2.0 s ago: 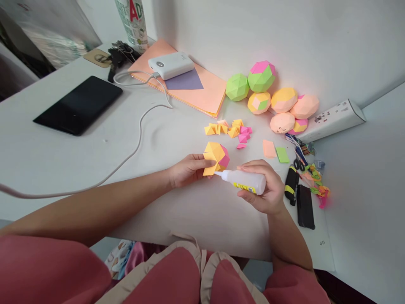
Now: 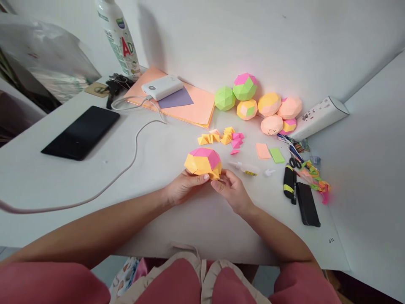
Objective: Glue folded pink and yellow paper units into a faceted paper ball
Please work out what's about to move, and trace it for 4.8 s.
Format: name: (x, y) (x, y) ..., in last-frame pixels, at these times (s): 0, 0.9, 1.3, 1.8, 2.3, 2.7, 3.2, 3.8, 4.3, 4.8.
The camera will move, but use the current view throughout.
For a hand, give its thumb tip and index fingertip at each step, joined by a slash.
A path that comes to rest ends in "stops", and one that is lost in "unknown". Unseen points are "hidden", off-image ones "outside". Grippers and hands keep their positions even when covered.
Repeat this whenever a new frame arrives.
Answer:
unfinished pink and yellow paper ball: (203, 163) (220, 201) (218, 202) (216, 196) stops
left hand: (211, 175)/(215, 170) (215, 188)/(224, 176) (216, 198)/(215, 193) (215, 195)/(211, 189) (214, 195)/(211, 189) (214, 196)/(214, 193) (213, 197)/(212, 194) (213, 199)/(215, 195) stops
right hand: (212, 182)/(210, 172) (226, 198)/(226, 196) (223, 197)/(226, 199) (224, 189)/(227, 196) (224, 190)/(225, 197) (222, 196)/(221, 199) stops

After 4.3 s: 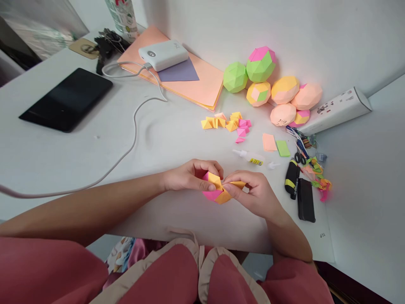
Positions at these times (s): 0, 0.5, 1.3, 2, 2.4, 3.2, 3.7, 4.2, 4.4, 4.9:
unfinished pink and yellow paper ball: (217, 189) (218, 189) (219, 192) (215, 194) (216, 191) (213, 192) (213, 187) (214, 186) (214, 189) (224, 176)
left hand: (216, 190)/(218, 185) (216, 190)/(219, 185) (215, 190)/(216, 190) (215, 191)/(214, 191) (217, 182)/(211, 186) (221, 173)/(209, 184) (221, 167)/(209, 181) (220, 168)/(209, 180) (218, 183)/(216, 184) (217, 176)/(221, 176)
right hand: (226, 186)/(223, 190) (227, 184)/(224, 188) (223, 188)/(224, 186) (219, 191)/(222, 186) (225, 178)/(226, 182) (218, 181)/(224, 184) (219, 181)/(216, 171) (219, 181)/(217, 170) (219, 183)/(218, 171) (232, 165)/(231, 156)

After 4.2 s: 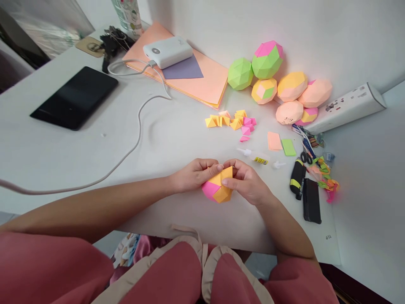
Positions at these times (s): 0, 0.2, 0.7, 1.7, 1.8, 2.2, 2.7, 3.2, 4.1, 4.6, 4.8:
unfinished pink and yellow paper ball: (218, 186) (219, 188) (228, 175) (224, 181) (224, 181) (225, 182) (224, 176) (226, 178) (222, 190) stops
white glue bottle with yellow label: (256, 156) (256, 156) (256, 156) (256, 156) (256, 156) (256, 156) (256, 156) (256, 156) (261, 156) (264, 155) (283, 160)
left hand: (225, 168)/(213, 179) (223, 182)/(220, 184) (221, 175)/(225, 175) (223, 182)/(227, 181) (223, 182)/(227, 181) (221, 187)/(224, 183) (217, 174)/(220, 175) (220, 181)/(224, 179) (223, 180)/(222, 181) stops
right hand: (223, 180)/(222, 170) (224, 182)/(222, 171) (237, 164)/(236, 155) (227, 181)/(225, 165) (227, 182)/(225, 165) (231, 169)/(225, 164) (237, 163)/(229, 159) (235, 174)/(231, 163) (244, 162)/(241, 157) (261, 162)/(258, 152) (279, 167)/(284, 150)

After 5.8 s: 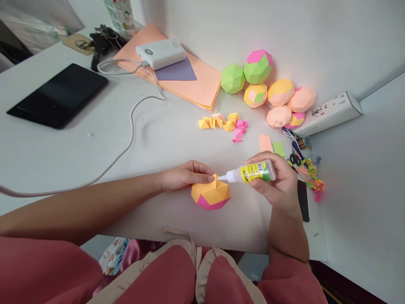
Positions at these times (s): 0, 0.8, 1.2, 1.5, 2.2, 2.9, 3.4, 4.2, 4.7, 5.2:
unfinished pink and yellow paper ball: (211, 193) (213, 192) (213, 193) (212, 193) (213, 195) (211, 204) (208, 203) stops
white glue bottle with yellow label: (251, 173) (255, 171) (256, 171) (272, 155) (254, 162) stops
left hand: (215, 180)/(217, 183) (215, 179)/(217, 181) (215, 178)/(216, 181) (214, 178)/(215, 181) (216, 180)/(215, 184) (214, 193)/(213, 198) (214, 190)/(211, 196) (214, 189)/(212, 194) (213, 187)/(211, 192) (214, 186)/(212, 190)
right hand: (249, 182)/(253, 163) (249, 180)/(252, 164) (254, 176)/(255, 161) (276, 158)/(279, 150) (252, 165)/(251, 169) (223, 193)/(223, 193) (223, 195)/(223, 190) stops

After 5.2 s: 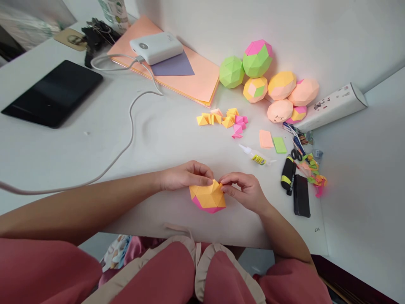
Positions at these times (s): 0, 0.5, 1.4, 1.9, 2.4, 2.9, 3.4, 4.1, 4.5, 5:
unfinished pink and yellow paper ball: (208, 197) (207, 197) (211, 194) (211, 195) (222, 179) (226, 168) (222, 168) (214, 178) (213, 197) (212, 198)
left hand: (213, 183)/(211, 187) (214, 183)/(209, 188) (215, 184)/(211, 190) (215, 185)/(207, 192) (210, 158)/(220, 161) (215, 167)/(223, 154) (215, 169)/(225, 154) (216, 192)/(223, 159) (216, 185)/(210, 189) (216, 188)/(207, 193)
right hand: (223, 189)/(221, 186) (223, 187)/(220, 186) (224, 185)/(227, 193) (220, 187)/(223, 193) (237, 176)/(234, 180) (240, 173)/(237, 173) (224, 186)/(229, 190) (227, 180)/(227, 182) (223, 188)/(223, 190) (221, 191)/(223, 194)

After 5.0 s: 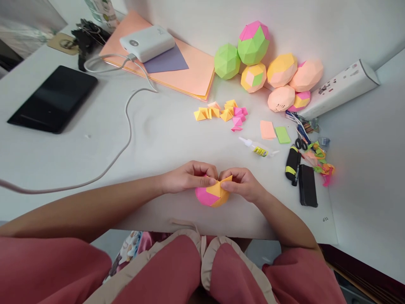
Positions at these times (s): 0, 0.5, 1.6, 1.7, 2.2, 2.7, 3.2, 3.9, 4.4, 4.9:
unfinished pink and yellow paper ball: (213, 192) (213, 192) (216, 161) (217, 159) (221, 156) (220, 163) (220, 170) (213, 171) (217, 167) (218, 160)
left hand: (216, 182)/(208, 187) (216, 182)/(207, 187) (215, 173)/(219, 140) (214, 175)/(216, 137) (213, 172)/(210, 131) (208, 149)/(222, 149) (216, 177)/(221, 142) (215, 171)/(217, 161) (215, 173)/(215, 168) (215, 173)/(220, 174)
right hand: (222, 185)/(224, 187) (221, 185)/(224, 188) (229, 176)/(228, 178) (228, 176)/(228, 175) (229, 173)/(226, 173) (240, 161)/(232, 161) (239, 164)/(225, 160) (225, 180)/(221, 161) (227, 177)/(223, 167) (228, 174)/(222, 169)

